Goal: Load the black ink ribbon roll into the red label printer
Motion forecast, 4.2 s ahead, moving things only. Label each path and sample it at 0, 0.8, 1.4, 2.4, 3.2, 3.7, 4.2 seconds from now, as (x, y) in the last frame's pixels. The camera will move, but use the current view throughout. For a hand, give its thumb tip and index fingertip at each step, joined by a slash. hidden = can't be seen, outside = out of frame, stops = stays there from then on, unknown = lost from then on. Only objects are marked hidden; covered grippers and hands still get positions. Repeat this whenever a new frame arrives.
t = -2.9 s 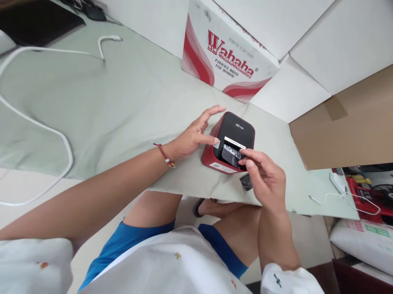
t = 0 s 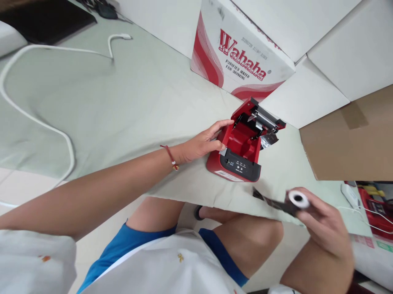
black ink ribbon roll: (295, 202) (247, 144) (236, 145) (249, 197) stops
left hand: (225, 149)/(235, 123) (225, 149)/(235, 123) (225, 149)/(235, 123) (229, 179)/(240, 179) (227, 154)/(239, 146) (225, 152)/(233, 119) (222, 150)/(231, 113)
right hand: (289, 207)/(283, 194) (249, 146)/(247, 143) (235, 145)/(227, 144) (287, 151)/(270, 136) (248, 163)/(241, 152) (239, 183)/(233, 171) (241, 187)/(232, 175)

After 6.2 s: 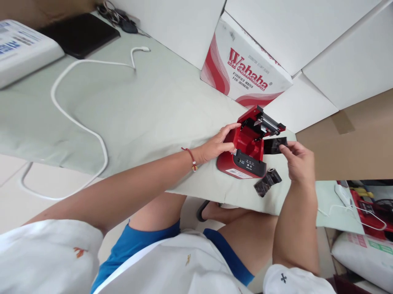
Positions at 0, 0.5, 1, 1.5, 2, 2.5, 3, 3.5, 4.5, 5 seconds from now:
black ink ribbon roll: (274, 145) (299, 198) (248, 139) (250, 147) (250, 136) (250, 137) (248, 142) (252, 165) (257, 165) (256, 165)
left hand: (234, 150)/(241, 126) (233, 150)/(242, 126) (233, 149)/(243, 125) (232, 150)/(242, 126) (234, 150)/(242, 126) (234, 150)/(242, 126) (234, 149)/(242, 125) (239, 160)/(249, 157) (240, 149)/(248, 129) (237, 149)/(244, 137)
right hand: (279, 144)/(279, 144) (372, 163)/(374, 168) (290, 140)/(296, 143) (299, 142)/(306, 145) (279, 132)/(287, 135) (283, 126)/(291, 129) (275, 139)/(283, 141) (255, 179)/(253, 184) (270, 150)/(258, 149) (266, 158)/(256, 152)

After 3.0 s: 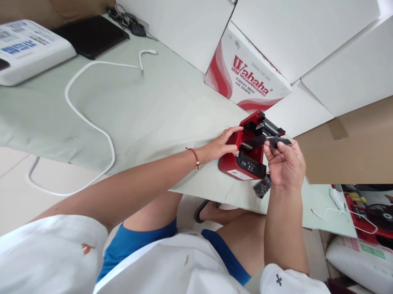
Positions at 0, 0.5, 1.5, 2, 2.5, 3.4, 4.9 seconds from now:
black ink ribbon roll: (251, 145) (253, 168) (258, 167) (257, 168) (250, 169) (250, 160) hidden
left hand: (235, 152)/(244, 129) (241, 162)/(251, 159) (243, 151)/(251, 133) (239, 152)/(247, 141) (235, 153)/(241, 122) (234, 152)/(240, 131) (236, 147)/(246, 133)
right hand: (276, 143)/(283, 146) (256, 181)/(254, 185) (271, 154)/(259, 152) (267, 161)/(257, 155) (253, 186)/(250, 172) (248, 152)/(243, 147) (273, 178)/(274, 173)

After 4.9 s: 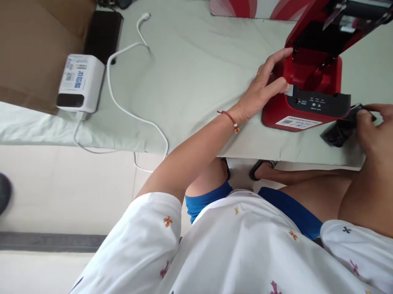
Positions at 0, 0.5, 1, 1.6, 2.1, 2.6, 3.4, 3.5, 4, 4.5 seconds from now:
red label printer with black lid: (312, 78) (311, 77) (310, 76) (312, 73) (313, 74) (312, 76) (325, 81) (322, 81) (313, 82) (305, 87)
black ink ribbon roll: (345, 126) (332, 104) (312, 69) (304, 76) (314, 99) stops

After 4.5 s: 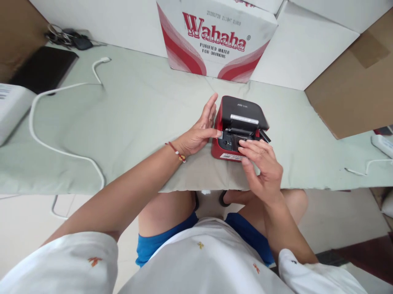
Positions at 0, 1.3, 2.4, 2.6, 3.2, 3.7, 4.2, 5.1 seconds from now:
black ink ribbon roll: (265, 136) hidden (361, 150) (312, 138) (246, 123) (248, 119) (245, 130) (247, 144)
black ink ribbon roll: (241, 140) (283, 148) (273, 152) stops
left hand: (223, 132)/(218, 93) (224, 131)/(227, 101) (225, 128)/(228, 101) (225, 129)/(228, 101) (228, 130)/(231, 102) (228, 129)/(231, 102) (228, 129)/(231, 102) (242, 91)/(245, 64)
right hand: (245, 159)/(234, 151) (285, 142)/(293, 147) (330, 154)/(319, 142) unknown

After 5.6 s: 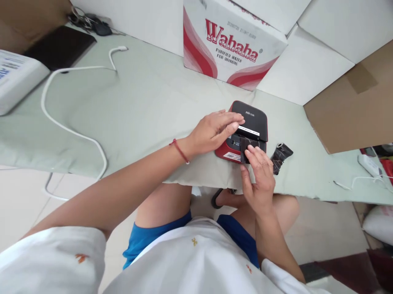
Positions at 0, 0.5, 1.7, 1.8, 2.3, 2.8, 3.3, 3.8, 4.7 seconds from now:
black ink ribbon roll: (248, 148) (250, 145) (251, 142) (249, 138) (257, 121) (260, 134) (263, 146) (266, 158) hidden
black ink ribbon roll: (281, 157) (281, 157) (281, 157) (281, 157) (281, 157) (281, 157) (278, 157) (340, 176) (234, 125)
left hand: (241, 121)/(246, 122) (233, 132)/(245, 116) (231, 134)/(234, 105) stops
right hand: (246, 168)/(242, 148) (256, 163)/(248, 154) (254, 122)/(248, 121) (248, 129)/(240, 126) (254, 130)/(254, 122) (257, 141)/(258, 139) (278, 149)/(283, 143) (325, 181)/(320, 164) (247, 131)/(234, 127)

